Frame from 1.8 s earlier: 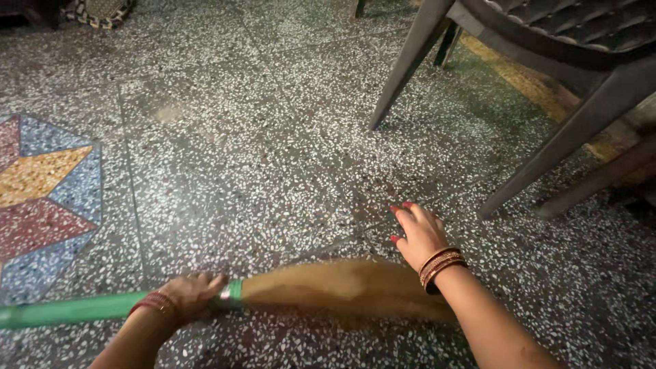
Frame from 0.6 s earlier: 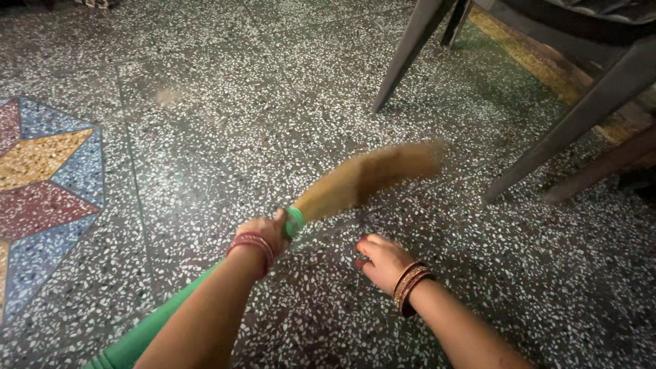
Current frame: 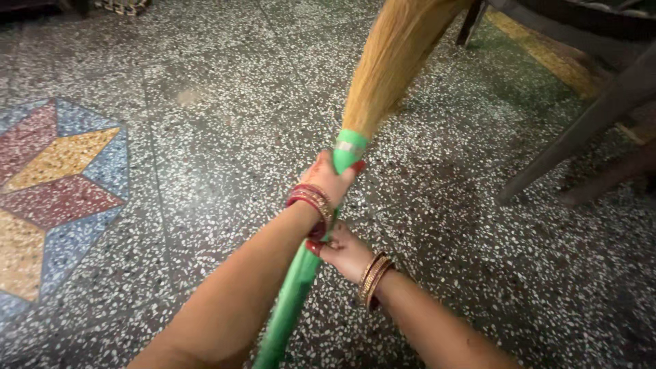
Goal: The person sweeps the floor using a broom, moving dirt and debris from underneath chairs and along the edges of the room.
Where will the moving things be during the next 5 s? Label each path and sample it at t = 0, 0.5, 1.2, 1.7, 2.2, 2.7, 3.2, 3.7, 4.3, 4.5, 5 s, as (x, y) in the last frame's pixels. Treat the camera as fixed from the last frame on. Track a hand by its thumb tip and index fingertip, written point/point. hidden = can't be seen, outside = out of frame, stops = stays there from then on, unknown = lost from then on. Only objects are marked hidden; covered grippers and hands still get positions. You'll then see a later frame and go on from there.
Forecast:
grass broom with green handle: (348, 148) (336, 181) (336, 231) (377, 190) (230, 295) (282, 187) (99, 296) (242, 170) (97, 186) (72, 226) (214, 136)
left hand: (356, 167)/(332, 164) (345, 193)/(321, 194) (318, 207)/(317, 209) (252, 185)/(249, 185) (233, 164)/(233, 165) (189, 182)/(193, 177) (164, 153)/(170, 147) (165, 144)/(175, 141) (108, 111)/(120, 108) (90, 133)/(101, 130) (94, 172)/(103, 171)
right hand: (315, 244)/(314, 228) (311, 277)/(308, 253) (397, 259)/(405, 238) (428, 229)/(440, 213) (304, 282)/(307, 259) (321, 217)/(341, 201) (178, 282)/(192, 256) (272, 201)/(292, 190) (139, 197)/(171, 173) (135, 217)/(153, 189) (248, 157)/(271, 143)

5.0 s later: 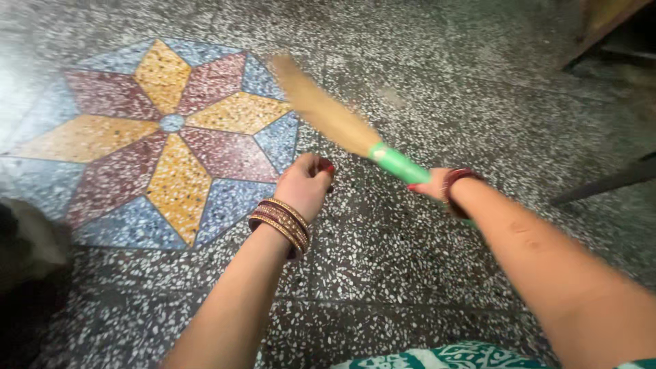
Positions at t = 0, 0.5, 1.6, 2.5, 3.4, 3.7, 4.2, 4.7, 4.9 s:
grass broom with green handle: (380, 154) (407, 158) (437, 207) (432, 166) (435, 123) (439, 122) (443, 127) (424, 116) (373, 138)
left hand: (328, 171)/(326, 169) (387, 144)/(389, 142) (425, 168)/(428, 165) (428, 171)/(429, 171) (450, 119)/(438, 113) (477, 110)/(463, 105) (445, 132)/(436, 128) (461, 96)/(457, 92) (463, 75)/(461, 75)
right hand: (409, 191)/(428, 184) (447, 196)/(461, 184) (492, 229)/(498, 220) (470, 199)/(480, 192) (446, 156)/(456, 161) (447, 157)/(456, 166) (449, 165)/(462, 169) (460, 154)/(475, 154) (420, 169)/(433, 161)

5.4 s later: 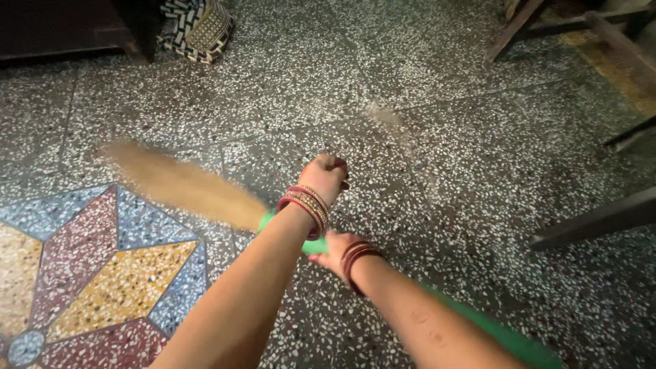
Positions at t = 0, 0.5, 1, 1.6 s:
grass broom with green handle: (271, 223) (394, 178) (364, 267) (402, 149)
left hand: (343, 167)/(346, 165) (342, 184)/(343, 181) (374, 184)/(380, 183) (404, 262)/(388, 235)
right hand: (310, 259)/(331, 244) (410, 219)/(427, 228) (412, 303)/(433, 295) (407, 201)/(416, 218)

